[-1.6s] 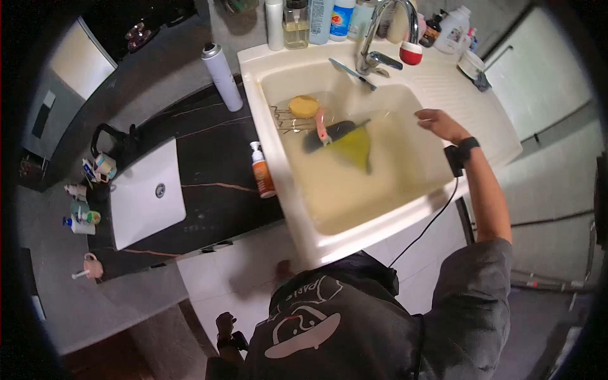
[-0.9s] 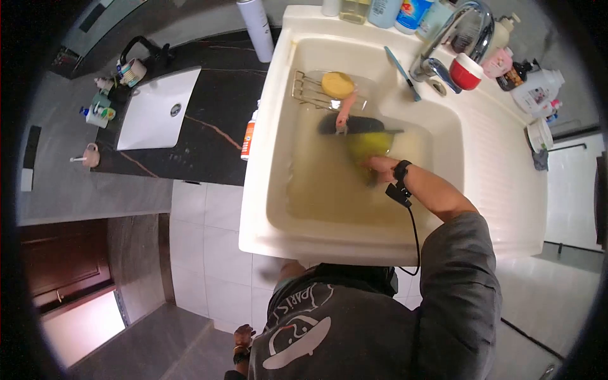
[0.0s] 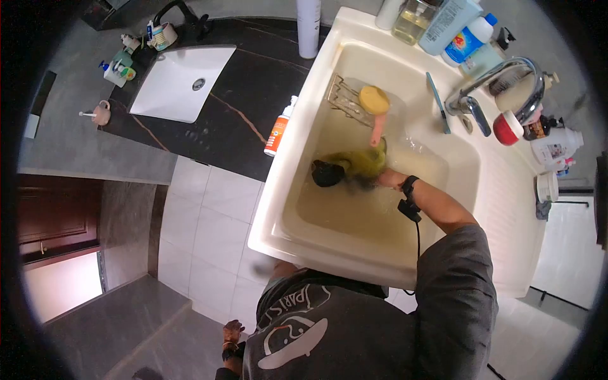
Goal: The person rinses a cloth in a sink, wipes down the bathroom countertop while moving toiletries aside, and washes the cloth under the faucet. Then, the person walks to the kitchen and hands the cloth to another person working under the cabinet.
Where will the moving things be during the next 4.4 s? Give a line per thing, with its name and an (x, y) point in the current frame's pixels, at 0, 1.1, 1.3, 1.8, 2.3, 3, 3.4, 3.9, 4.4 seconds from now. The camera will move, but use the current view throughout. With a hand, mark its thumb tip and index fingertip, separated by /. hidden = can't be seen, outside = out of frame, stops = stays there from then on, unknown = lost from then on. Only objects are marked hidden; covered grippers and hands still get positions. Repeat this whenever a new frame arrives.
left hand: (241, 324)/(239, 321) (240, 327)/(237, 322) (234, 326)/(234, 325) (230, 332)/(230, 329) (232, 338)/(232, 335) (215, 321)/(217, 320) (234, 345)/(231, 340) (235, 336)/(234, 334) (244, 346)/(238, 340)
right hand: (373, 178)/(366, 172) (374, 163)/(372, 159) (373, 162)/(372, 159) (382, 157)/(377, 153) (379, 160)/(379, 158) (362, 128)/(361, 119) (368, 129)/(371, 130) (366, 122)/(366, 121) (355, 118)/(361, 124)

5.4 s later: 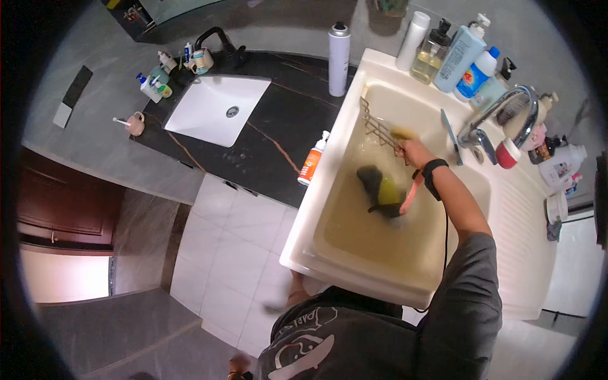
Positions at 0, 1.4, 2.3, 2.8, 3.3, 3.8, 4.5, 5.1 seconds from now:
gray and yellow cloth: (381, 191) (381, 191) (381, 191) (381, 191) (375, 216) (400, 208) (416, 197) (426, 231)
metal wire rack: (383, 130) (405, 117) stops
left hand: (247, 357)/(246, 353) (242, 349)/(244, 346) (237, 345)/(235, 339) (242, 349)/(241, 344) (244, 346)/(242, 342) (231, 312)/(229, 308) (227, 276)/(227, 266) (400, 213)/(408, 216)
right hand: (403, 151)/(404, 150) (418, 128)/(418, 129) (415, 127)/(416, 129) (376, 172)/(375, 166) (377, 215)/(378, 216) (426, 208)/(432, 189) (435, 187)/(436, 180) (440, 221)/(448, 209)

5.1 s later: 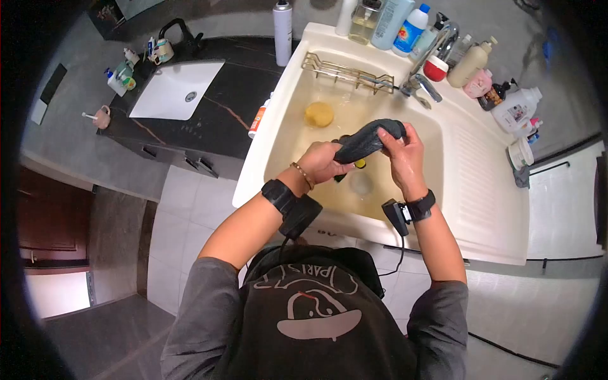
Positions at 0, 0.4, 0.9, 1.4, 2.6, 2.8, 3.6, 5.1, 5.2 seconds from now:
gray and yellow cloth: (366, 141) (370, 149) (371, 132) (372, 134) (174, 134) (197, 125) hidden (111, 110) (112, 106)
pink mug with toothbrush: (102, 118) (102, 118) (102, 118) (102, 118) (102, 118) (102, 118) (102, 118) (86, 132) (82, 143)
left hand: (343, 142)/(352, 145) (381, 136)/(385, 140) (357, 152)/(352, 138) (359, 146)/(355, 140) (142, 212)/(149, 216) (135, 258)/(143, 261) (125, 241)/(133, 247) (86, 131)/(82, 126) (83, 140)/(79, 137)
right hand: (378, 130)/(385, 120) (380, 121)/(365, 129) (360, 126)/(364, 128) (359, 129)/(361, 130) (171, 136)/(172, 115) (190, 137)/(200, 114) unknown

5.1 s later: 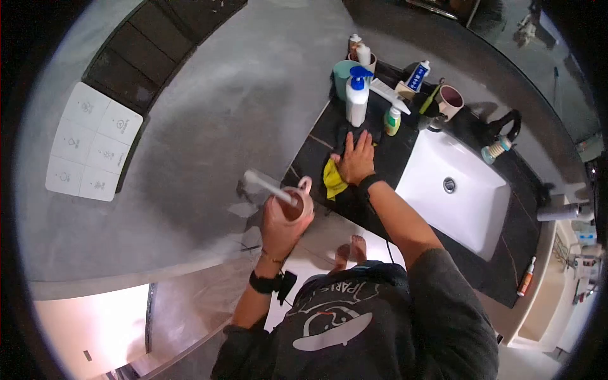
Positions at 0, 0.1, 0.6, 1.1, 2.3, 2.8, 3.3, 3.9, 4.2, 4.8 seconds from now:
gray and yellow cloth: (344, 161) (341, 152) (301, 173) (376, 205) (519, 223) (509, 303) (513, 298) (521, 273) (529, 244) (533, 243)
pink mug with toothbrush: (294, 203) (281, 225) (265, 259) (295, 185) (309, 153) stops
orange pump bottle: (526, 278) (526, 278) (526, 278) (526, 278) (526, 278) (527, 283) (528, 281) (554, 233) (552, 199) (575, 205)
left hand: (310, 212)/(286, 190) (298, 230)/(273, 210) (281, 263)/(253, 248) (313, 196)/(296, 175) (500, 225)/(500, 215) (533, 279)/(525, 274) (536, 275)/(532, 273) (558, 233)/(560, 225) (556, 199)/(557, 192) (578, 198)/(578, 192)
right hand: (335, 151)/(352, 130) (334, 139)/(353, 121) (290, 167)/(303, 144) (370, 228)/(378, 207) (516, 222)/(526, 215) (506, 307)/(516, 303) (510, 300)/(518, 298) (521, 270)/(531, 267) (532, 238)/(540, 237) (533, 239)/(541, 237)

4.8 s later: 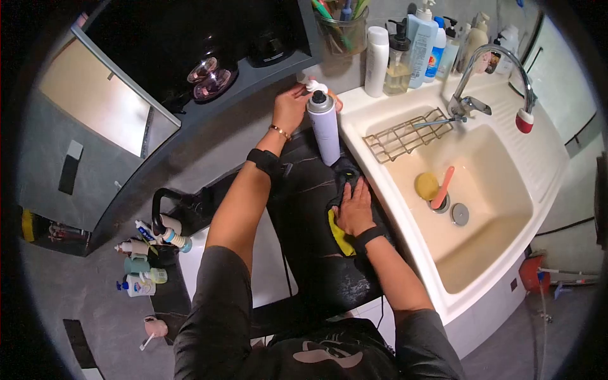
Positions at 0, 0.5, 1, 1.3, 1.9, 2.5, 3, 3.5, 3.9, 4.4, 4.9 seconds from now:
gray and yellow cloth: (344, 204) (344, 202) (343, 198) (343, 199) (339, 192) (308, 160) (215, 213) (309, 160) (321, 174) (369, 282) (325, 236)
orange pump bottle: (328, 96) (338, 83) (352, 78) stops
lavender spray can: (324, 128) (324, 128) (324, 128) (324, 128) (315, 109) (182, 284) (181, 323) (198, 297) (228, 205) (316, 127) (313, 112)
left hand: (311, 88)/(308, 80) (336, 75)/(330, 70) (329, 99)/(333, 92) (305, 88)/(320, 90) (322, 127)/(301, 113) (204, 294)/(190, 284) (201, 329)/(187, 323) (222, 308)/(210, 297) (257, 221)/(244, 207) (326, 142)/(305, 131) (325, 134)/(302, 127)
right hand: (337, 203)/(352, 181) (336, 203)/(351, 180) (335, 200)/(349, 178) (334, 200)/(349, 176) (332, 189)/(345, 166) (298, 156)/(313, 141) (216, 221)/(213, 211) (317, 150)/(323, 143) (342, 176)/(345, 160) (386, 292)/(391, 272) (314, 275)/(319, 242)

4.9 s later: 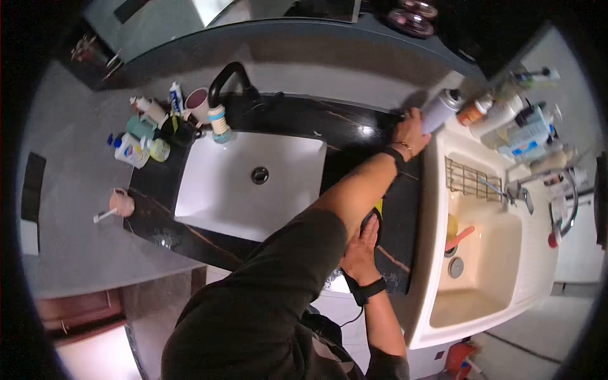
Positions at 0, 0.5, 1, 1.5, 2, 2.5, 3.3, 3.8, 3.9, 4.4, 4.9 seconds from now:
gray and yellow cloth: (373, 214) (334, 187) (357, 158) (246, 155) (152, 200) (155, 203) (160, 156) (162, 179) (166, 185) (168, 184) (174, 189)
lavender spray can: (438, 111) (435, 109) (426, 118) stops
black mug with green toothbrush: (179, 130) (179, 130) (179, 130) (176, 129) (130, 184) (122, 178) stops
small green pump bottle: (157, 148) (157, 148) (157, 148) (157, 148) (157, 148) (157, 148) (129, 199) stops
white tube with green cap: hidden (163, 126) (163, 126) (163, 126) (163, 126) (163, 126) (163, 126) (163, 126) (163, 126) (165, 102) (194, 94)
left hand: (429, 133)/(416, 113) (426, 132)/(412, 110) (243, 180)/(241, 177) (176, 140)/(172, 137) (130, 192)/(129, 190) (137, 161)/(126, 154) (123, 202)/(119, 196) (147, 144)/(151, 144) (157, 123)/(163, 129) (162, 107)/(162, 105) (181, 100)/(177, 101)
right hand: (339, 243)/(365, 216) (331, 220)/(337, 195) (352, 162)/(365, 142) (255, 161)/(241, 145) (163, 210)/(149, 186) (150, 220)/(148, 208) (160, 170)/(161, 157) (164, 208)/(163, 195) stops

